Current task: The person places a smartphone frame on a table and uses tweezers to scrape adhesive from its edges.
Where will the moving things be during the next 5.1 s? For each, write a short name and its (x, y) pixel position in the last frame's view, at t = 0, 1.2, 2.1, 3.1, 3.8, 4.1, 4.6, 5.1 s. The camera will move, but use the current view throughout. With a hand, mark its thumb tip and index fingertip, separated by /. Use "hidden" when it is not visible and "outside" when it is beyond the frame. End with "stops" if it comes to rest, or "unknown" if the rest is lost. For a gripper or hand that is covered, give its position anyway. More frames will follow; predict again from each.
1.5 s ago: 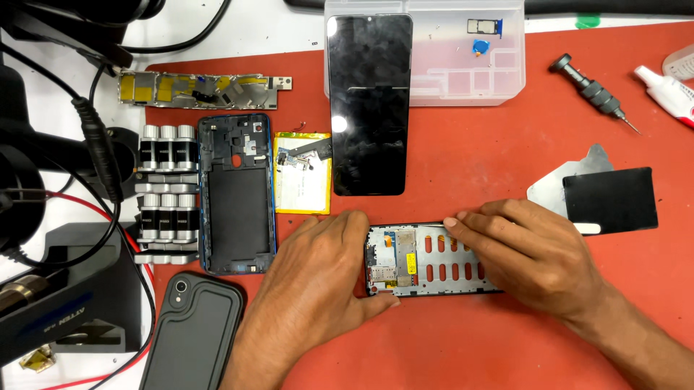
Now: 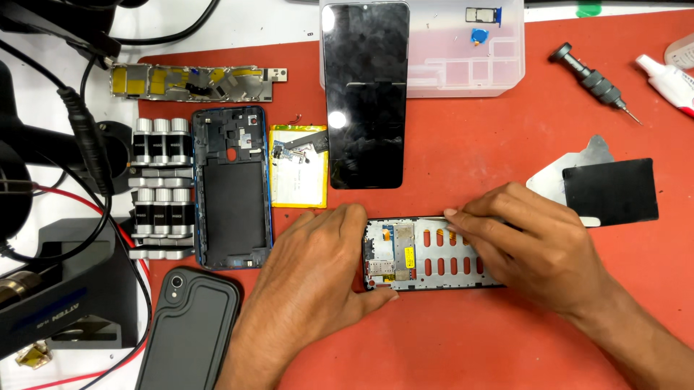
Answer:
metal tweezers: (466, 219) (466, 220) (462, 220) (467, 221) (461, 231) (455, 225) stops
right hand: (459, 218)/(453, 218) (465, 225)/(454, 218) (458, 224)/(449, 218) (467, 235)/(452, 217) (449, 230)/(448, 223) (446, 223)/(443, 218) (440, 226)/(437, 220) (440, 230)/(431, 218)

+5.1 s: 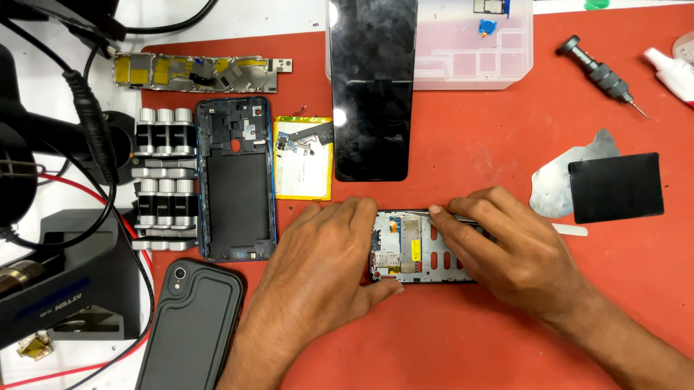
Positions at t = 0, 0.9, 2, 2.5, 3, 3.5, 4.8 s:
smartphone frame with silver metal plate: (448, 246) (449, 244) (450, 237) (459, 238) (464, 246) stops
metal tweezers: (459, 219) (451, 221) (467, 202) (483, 200) (482, 191) (476, 193) (468, 195)
left hand: (394, 291)/(368, 233) (395, 291)/(365, 235) (393, 214)/(374, 218) (403, 198)/(412, 198) (409, 221)/(413, 207) (412, 233)/(417, 213) (391, 209)/(408, 214)
right hand: (445, 222)/(436, 210) (442, 221)/(445, 217) (463, 195)/(460, 192) (480, 192)/(475, 188) (482, 182)/(473, 179) (470, 188)/(468, 181) (463, 191)/(463, 181)

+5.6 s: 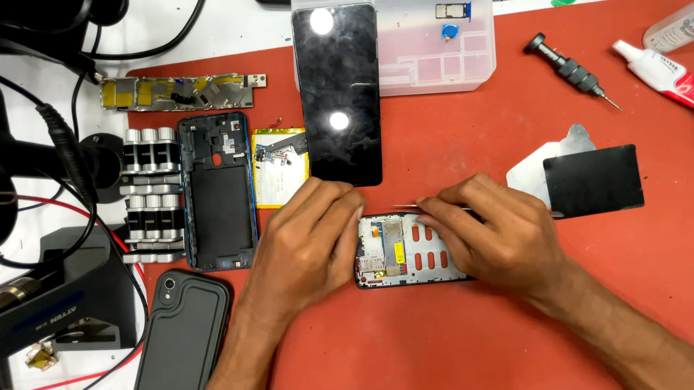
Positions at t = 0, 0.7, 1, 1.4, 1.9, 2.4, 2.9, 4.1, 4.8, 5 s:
metal tweezers: (442, 207) (430, 217) (430, 215) (424, 218) (426, 219) (422, 220) (428, 219) (434, 227) (438, 213) (423, 225)
left hand: (353, 202)/(360, 206) (368, 224)/(355, 231) (366, 225)/(354, 230) (368, 221)/(350, 236) (368, 224)/(355, 229) (367, 225)/(355, 232) (374, 228)/(363, 229) (379, 227)/(385, 231) (315, 215)/(303, 221) (331, 220)/(309, 243)
right hand: (425, 205)/(425, 200) (440, 225)/(421, 213) (428, 211)/(427, 213) (423, 218)/(417, 214) (418, 215)/(421, 216) (412, 218)/(413, 215) (418, 217)/(417, 212) (422, 227)/(416, 216) (414, 223)/(413, 211) (419, 227)/(408, 222)

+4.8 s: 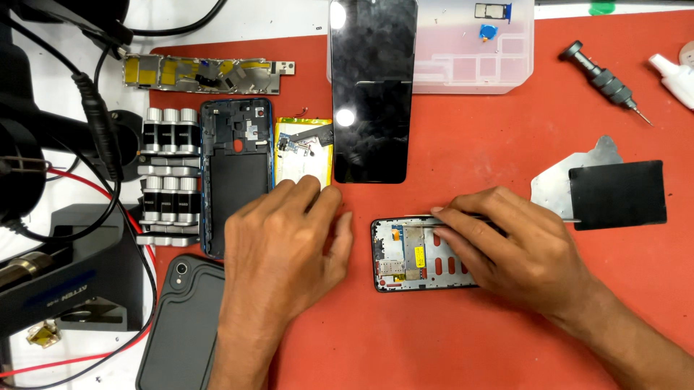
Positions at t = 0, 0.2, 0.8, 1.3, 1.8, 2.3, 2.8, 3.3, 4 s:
metal tweezers: (466, 216) (451, 227) (441, 228) (433, 224) (421, 218) (424, 217) (423, 222) stops
left hand: (339, 208)/(327, 214) (354, 214)/(331, 236) (389, 260)/(353, 247) (387, 260)/(358, 245) stops
right hand: (440, 224)/(440, 212) (446, 229)/(435, 223) (440, 226)/(422, 225) (430, 227)/(424, 225) (413, 215)/(403, 216) (414, 211)/(414, 216) (417, 221)/(410, 223) (428, 222)/(404, 221) (411, 222)/(411, 224)

